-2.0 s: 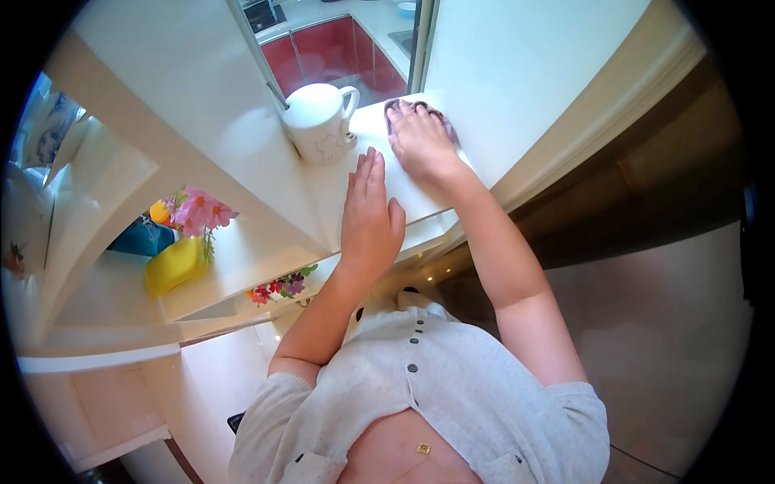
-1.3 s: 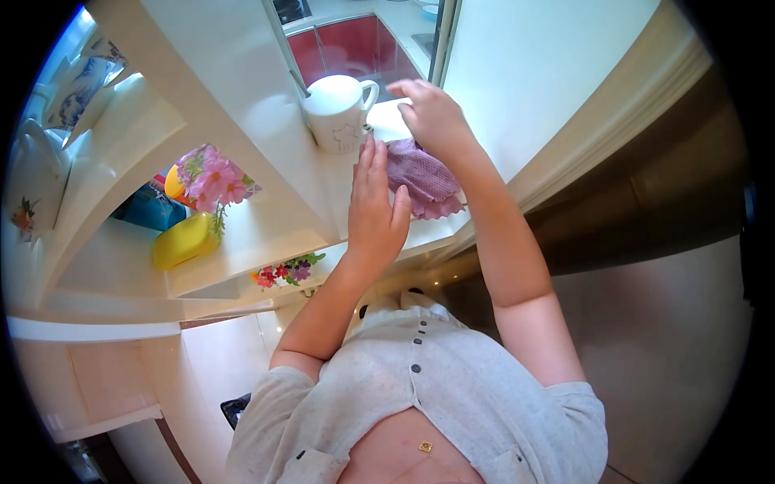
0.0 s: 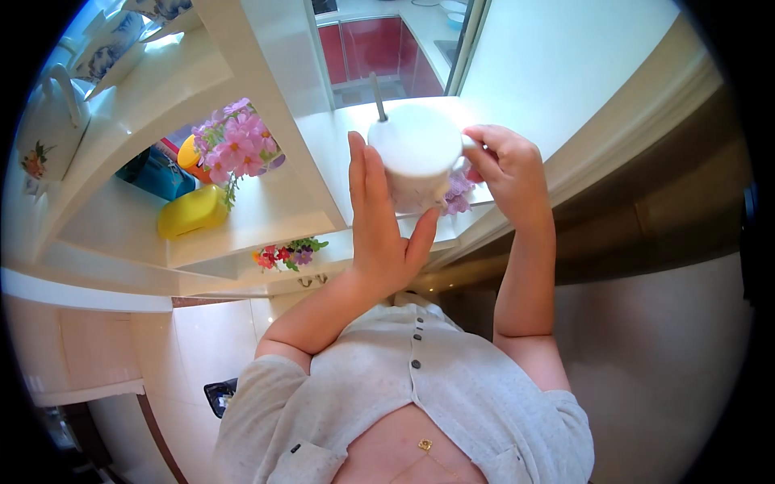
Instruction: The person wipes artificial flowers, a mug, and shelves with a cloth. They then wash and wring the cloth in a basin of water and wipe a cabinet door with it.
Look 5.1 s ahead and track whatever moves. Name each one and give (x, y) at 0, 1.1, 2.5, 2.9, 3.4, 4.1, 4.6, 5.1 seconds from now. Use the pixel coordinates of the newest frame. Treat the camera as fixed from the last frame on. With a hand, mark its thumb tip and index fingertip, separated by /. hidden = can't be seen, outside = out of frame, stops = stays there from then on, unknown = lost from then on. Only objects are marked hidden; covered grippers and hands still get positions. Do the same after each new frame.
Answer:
white lidded mug with spoon: (415, 157) (380, 261) (390, 226) (403, 227) stops
purple cleaning cloth: (459, 189) (459, 189) (459, 189) (419, 172) (443, 136) (383, 125) (390, 122) (370, 150)
left hand: (423, 206)/(368, 143) (380, 283)/(358, 242) (392, 243)/(370, 211) (400, 251)/(405, 237) (409, 207)/(404, 181) (397, 196)/(387, 152) (398, 197)/(385, 153) (405, 203)/(394, 160)
right hand: (464, 143)/(461, 134) (405, 257)/(404, 254) (416, 220)/(419, 205) (429, 199)/(425, 177) (422, 142)/(433, 118) (362, 143)/(357, 123) (373, 131)/(364, 114) (359, 174)/(345, 151)

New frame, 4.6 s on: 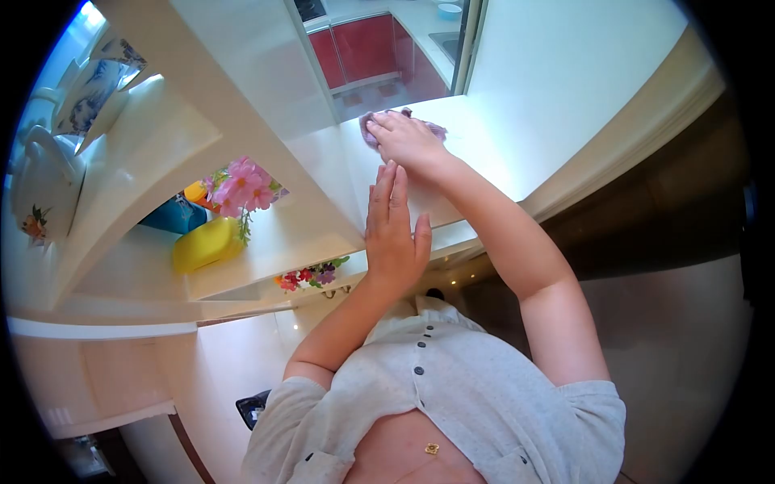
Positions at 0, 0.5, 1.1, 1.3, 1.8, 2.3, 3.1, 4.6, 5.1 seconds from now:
purple cleaning cloth: (397, 128) (383, 161) (459, 179) (457, 155) (440, 158) (399, 189) (434, 192) (309, 42) (306, 82)
left hand: (417, 214)/(399, 169) (424, 220)/(408, 177) (444, 215)/(418, 180) (445, 221)/(421, 183) (408, 244)/(419, 222) (416, 256)/(437, 249) (407, 232)/(427, 230) (359, 242)/(350, 226) (339, 240)/(327, 223)
right hand: (382, 141)/(370, 124) (373, 190)/(355, 166) (443, 204)/(432, 174) (440, 170)/(435, 140) (420, 174)/(411, 145) (376, 224)/(364, 190) (414, 248)/(402, 239) (356, 88)/(346, 5) (298, 119)/(302, 47)

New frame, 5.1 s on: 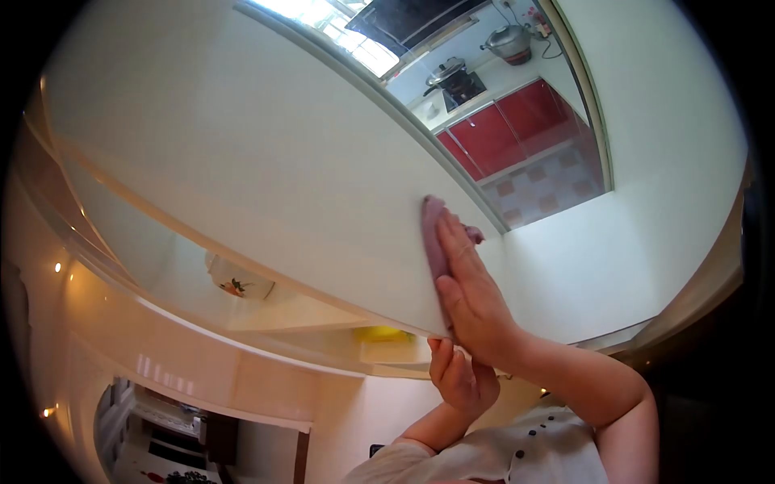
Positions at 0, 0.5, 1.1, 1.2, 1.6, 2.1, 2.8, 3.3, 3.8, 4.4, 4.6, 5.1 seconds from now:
purple cleaning cloth: (438, 248) (302, 114) (182, 71) (218, 48) (125, 116) (89, 130) (227, 37) (325, 84) (377, 139) (263, 156) (289, 88) (271, 153)
left hand: (469, 359)/(450, 353) (479, 340)/(466, 340) (479, 342)/(478, 336) (480, 341)/(479, 335) (481, 339)/(483, 331) (484, 336)/(494, 327) (482, 339)/(497, 326) (485, 331)/(491, 325) (484, 332)/(482, 329) (484, 339)/(496, 328) (485, 339)/(500, 327) (487, 339)/(502, 325)
right hand: (433, 280)/(432, 217) (306, 141)/(298, 85) (186, 89)/(182, 44) (211, 56)/(216, 24) (141, 132)/(127, 75) (104, 154)/(78, 109) (224, 40)/(228, 15) (325, 101)/(320, 64) (376, 154)/(373, 112) (295, 189)/(252, 123) (290, 115)/(272, 66) (305, 191)/(252, 131)

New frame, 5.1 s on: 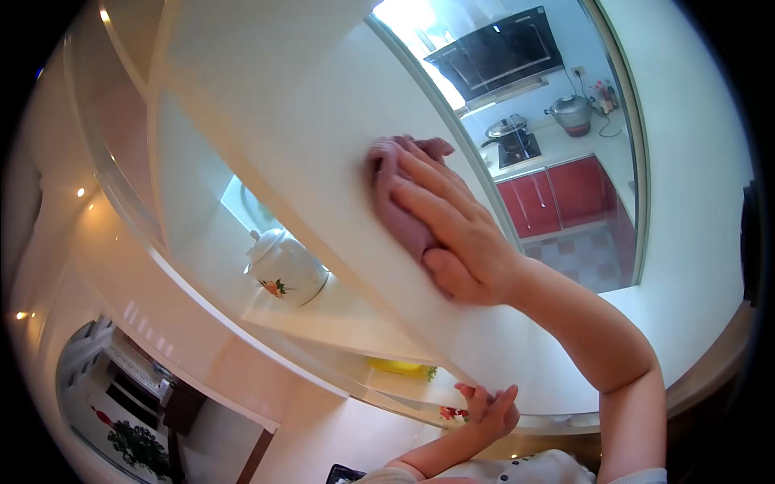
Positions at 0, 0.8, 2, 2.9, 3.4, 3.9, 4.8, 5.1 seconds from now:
purple cleaning cloth: (401, 197) (443, 187) (452, 174) (428, 266) (513, 348) (510, 279) (516, 330) (524, 327)
left hand: (500, 395)/(518, 386) (501, 393)/(519, 385) (496, 394)/(510, 388) (495, 411)/(474, 399) (490, 436)/(469, 403) (513, 438)/(510, 416) (544, 404)/(498, 331) (546, 391)/(496, 322)
right hand: (420, 241)/(390, 171) (449, 221)/(429, 158) (459, 198)/(462, 154) (426, 334)/(435, 250) (498, 379)/(510, 332) (503, 288)/(515, 258) (503, 359)/(519, 320) (510, 352)/(521, 320)

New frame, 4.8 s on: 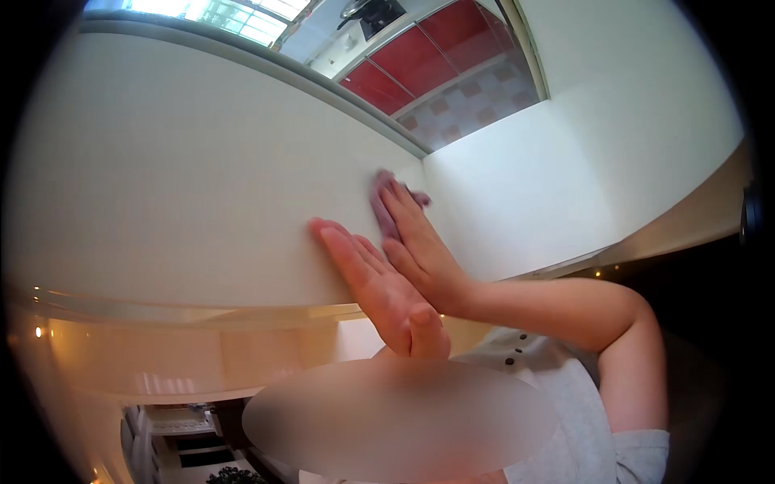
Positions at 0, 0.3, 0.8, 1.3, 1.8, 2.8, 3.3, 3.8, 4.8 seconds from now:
purple cleaning cloth: (389, 203) (400, 195) outside (322, 18) (367, 63) outside (410, 109) (500, 61) (484, 148)
left hand: (418, 312)/(325, 227) (413, 291)/(320, 217) (440, 239)/(359, 176) (429, 239)/(364, 186) (436, 239)/(367, 191) (437, 245)/(378, 192) (441, 256)/(389, 195) (450, 268)/(399, 208) (454, 272)/(417, 208)
right hand: (386, 245)/(389, 190) (395, 232)/(396, 187) (300, 36)/(251, 16) (321, 43)/(287, 29) (366, 83)/(333, 75) outside (420, 130)/(384, 131) (480, 87)/(477, 50) (447, 184)/(467, 140)

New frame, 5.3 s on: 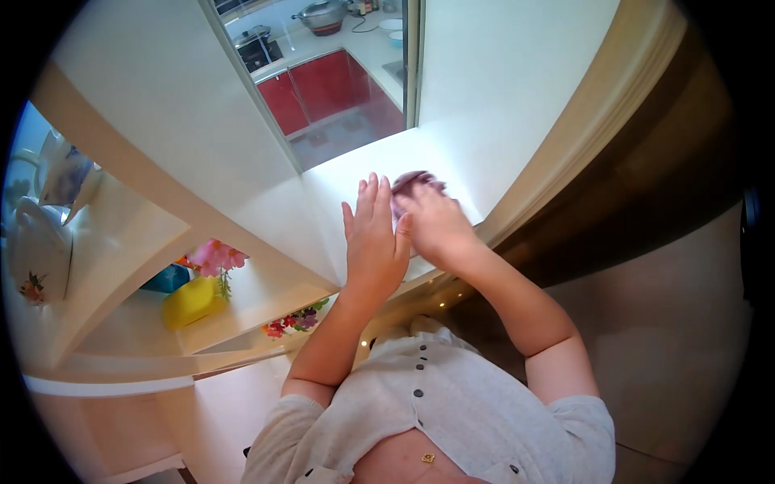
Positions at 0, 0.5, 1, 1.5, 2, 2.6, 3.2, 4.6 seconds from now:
purple cleaning cloth: (415, 191) (430, 153) (427, 75) outside (469, 57) outside outside (635, 12)
left hand: (406, 217)/(380, 182) (413, 234)/(394, 203) (415, 238)/(395, 205) (416, 243)/(398, 209) stops
right hand: (401, 219)/(396, 204) (415, 162)/(413, 152) (421, 92)/(415, 68) outside (479, 82)/(464, 42) (465, 28)/outside (563, 47)/outside (638, 45)/(639, 9)

